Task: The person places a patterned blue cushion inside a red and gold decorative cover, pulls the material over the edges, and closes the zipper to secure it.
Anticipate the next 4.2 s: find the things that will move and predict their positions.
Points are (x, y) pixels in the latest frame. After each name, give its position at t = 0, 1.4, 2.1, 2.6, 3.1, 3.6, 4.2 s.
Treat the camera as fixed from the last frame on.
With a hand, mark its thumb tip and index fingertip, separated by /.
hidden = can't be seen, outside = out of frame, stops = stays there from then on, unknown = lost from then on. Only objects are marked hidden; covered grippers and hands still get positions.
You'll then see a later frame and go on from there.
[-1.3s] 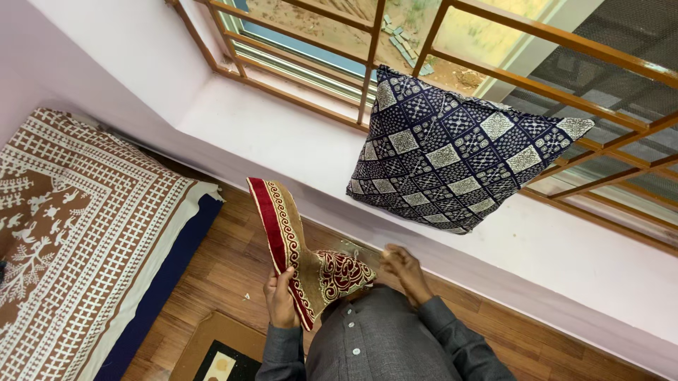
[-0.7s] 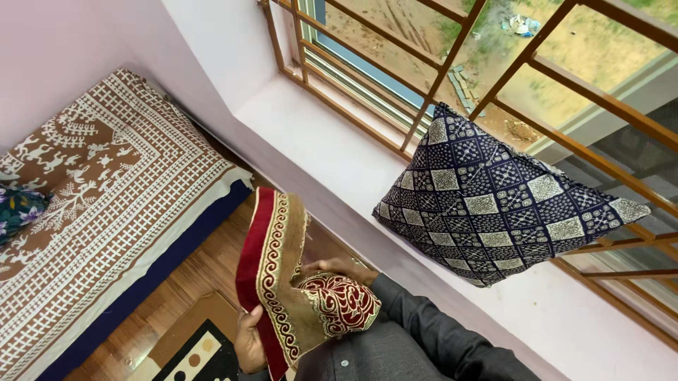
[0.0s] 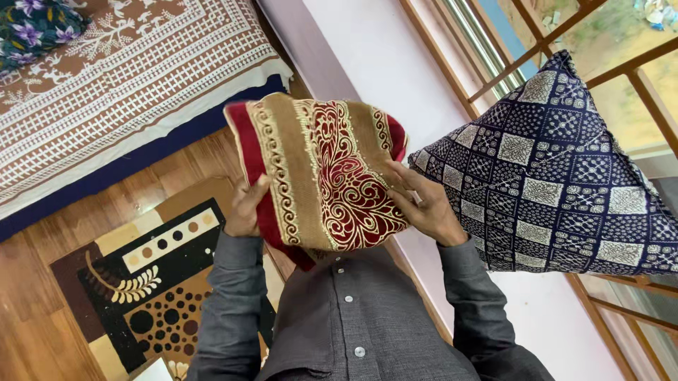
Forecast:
red and gold cushion cover: (318, 178) (316, 131) (354, 188) (370, 181) (388, 173) (396, 178) (383, 171)
left hand: (263, 179)/(267, 156) (284, 159)/(290, 144) (319, 181)/(333, 175) (337, 180)/(346, 178) (363, 182)/(350, 154) (300, 167)/(303, 159) (322, 149)/(329, 150)
right hand: (388, 197)/(388, 161) (367, 233)/(362, 210) (386, 168)/(417, 132) (410, 171)/(405, 158) (422, 164)/(421, 151) (482, 158)/(482, 151) (387, 182)/(396, 170)

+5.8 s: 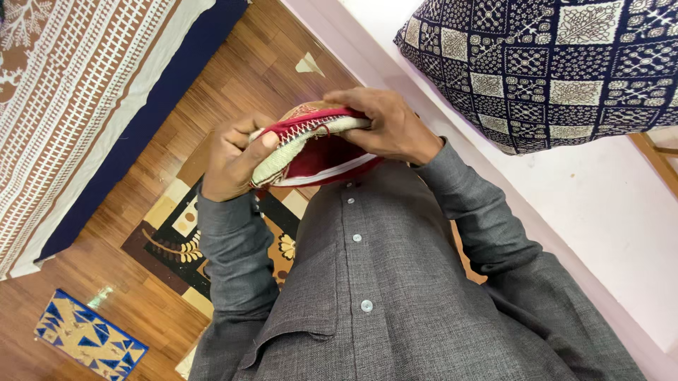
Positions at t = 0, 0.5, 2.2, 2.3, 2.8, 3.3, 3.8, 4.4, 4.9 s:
red and gold cushion cover: (316, 146) (333, 131) (332, 112) (334, 112) (331, 100) (389, 59) (460, 33) (387, 16) (368, 16)
blue patterned cushion: (546, 64) (546, 64) (546, 64) outside (595, 7) outside outside (658, 25) outside
left hand: (270, 131)/(279, 141) (278, 113)/(265, 94) (294, 93)/(297, 83) (293, 93)/(295, 84) (292, 82)/(295, 72) (315, 25)/outside outside outside outside
right hand: (345, 132)/(326, 95) (364, 125)/(361, 114) (601, 10)/outside (595, 25)/outside (518, 90)/outside (619, 179)/outside outside (594, 143)/outside (555, 111)/(643, 77)

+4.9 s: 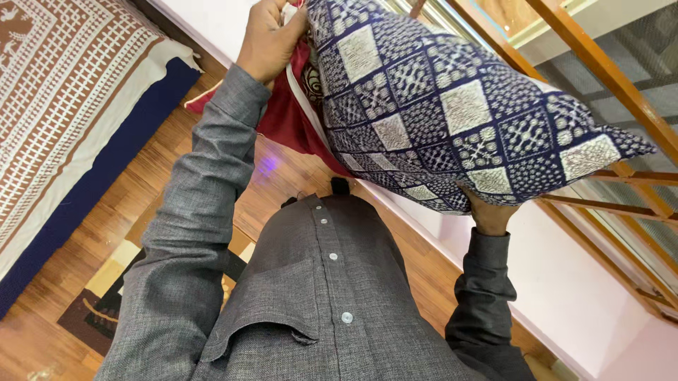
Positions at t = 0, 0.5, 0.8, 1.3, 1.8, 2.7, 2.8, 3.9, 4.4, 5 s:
red and gold cushion cover: (288, 114) (281, 110) (244, 54) (281, 101) (252, 57) (234, 91) (235, 85) (304, 87) (317, 64) (290, 48)
blue patterned cushion: (445, 116) (421, 121) (424, 107) (431, 103) (419, 101) (403, 152) (399, 153) (434, 144) (458, 136) (444, 142)
left hand: (311, 7)/(316, 1) outside (338, 13)/(329, 17) (333, 14)/(314, 14) (363, 43)/(347, 25) (358, 136)/(357, 90) (341, 155)/(333, 73) (364, 168)/(352, 164) (355, 182)/(335, 166) (385, 52)/(375, 51)
right hand: (455, 182)/(510, 158) (447, 189)/(473, 155) (481, 180)/(619, 169) (329, 114)/(320, 55) (304, 83)/(294, 61) (353, 160)/(404, 86) (344, 154)/(397, 90) (442, 193)/(541, 176) (425, 204)/(463, 178) (417, 207)/(452, 191)

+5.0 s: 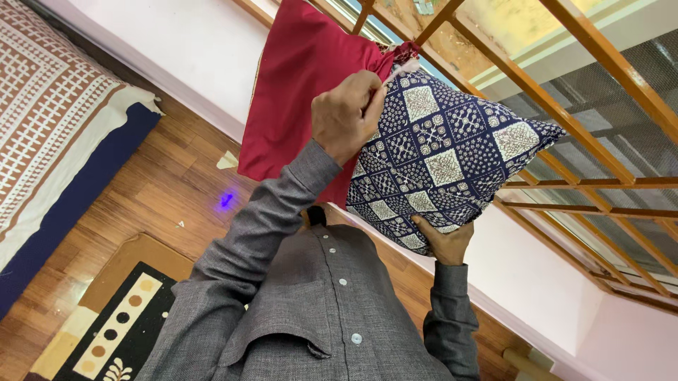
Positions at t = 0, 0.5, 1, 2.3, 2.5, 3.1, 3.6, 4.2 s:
red and gold cushion cover: (302, 90) (308, 84) (300, 85) (269, 118) (277, 130) (247, 154) (221, 158) (248, 93)
blue patterned cushion: (429, 159) (423, 159) (413, 169) (369, 157) (378, 153) (359, 170) (376, 198) (359, 169)
left hand: (386, 88)/(378, 88) (389, 92)/(378, 79) (389, 103)/(382, 101) (296, 221)/(292, 223) (327, 242)/(323, 241) (293, 237)/(290, 244) (285, 205)/(263, 222) (331, 129)/(301, 148)
right hand: (416, 219)/(443, 200) (408, 223)/(431, 204) (398, 233)/(421, 206) (385, 207)/(391, 195) (389, 202)/(393, 191) (391, 212)/(431, 175) (391, 255)/(412, 224) (356, 196)/(393, 134)

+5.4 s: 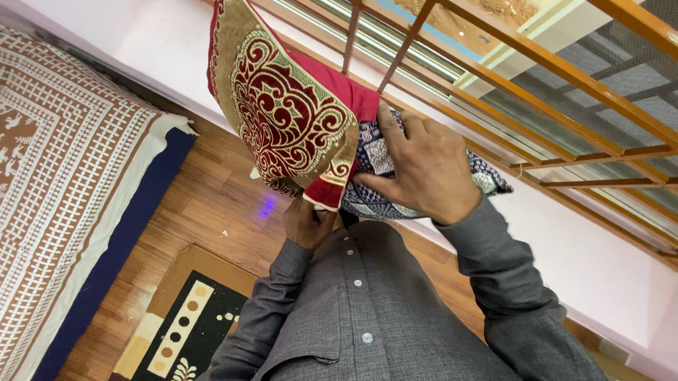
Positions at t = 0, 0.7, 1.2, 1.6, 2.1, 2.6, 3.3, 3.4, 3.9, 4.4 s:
red and gold cushion cover: (291, 111) (340, 94) (325, 89) (304, 91) (301, 104) (300, 115) (261, 157) (258, 165) (264, 101) (315, 113)
blue patterned cushion: (381, 159) (428, 157) (389, 156) (388, 150) (391, 140) (399, 135) (367, 187) (359, 183) (397, 124) (415, 150)
left hand: (337, 204)/(322, 186) (380, 227)/(375, 218) (382, 233)/(363, 189) (367, 202)/(328, 161) (352, 183)/(342, 166) (355, 208)/(349, 191) (283, 268)/(289, 209) (247, 244)/(255, 207) (320, 206)/(323, 198) (348, 169)/(344, 166)
right hand: (365, 180)/(389, 102) (421, 123)/(427, 99) (380, 132)/(391, 98) (371, 150)/(400, 98) (378, 206)/(362, 168) (358, 189)/(349, 174) (410, 156)/(380, 155) (402, 148)/(375, 149) (419, 168)/(450, 114) (441, 185)/(454, 156)

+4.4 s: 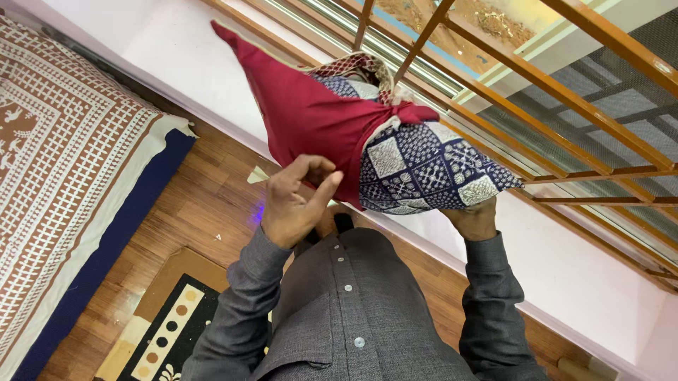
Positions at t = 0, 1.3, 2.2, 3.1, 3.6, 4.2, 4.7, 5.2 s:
red and gold cushion cover: (312, 122) (312, 126) (319, 153) (318, 144) (310, 133) (320, 182) (374, 162) (404, 198)
blue patterned cushion: (408, 164) (411, 179) (358, 142) (369, 139) (366, 131) (355, 120) (418, 109) (416, 123)
left hand: (337, 179)/(333, 176) (393, 183)/(372, 181) (433, 217)/(436, 206) (254, 87)/(239, 75) (240, 75)/(225, 70) (240, 78)/(257, 81) (337, 165)/(332, 147) (394, 179)/(393, 172)
right hand: (431, 200)/(446, 172) (399, 229)/(459, 170) (374, 213)/(382, 188) (376, 209)/(420, 167) (363, 216)/(427, 162) (410, 206)/(462, 145) (434, 163)/(487, 101) (452, 191)/(501, 138)

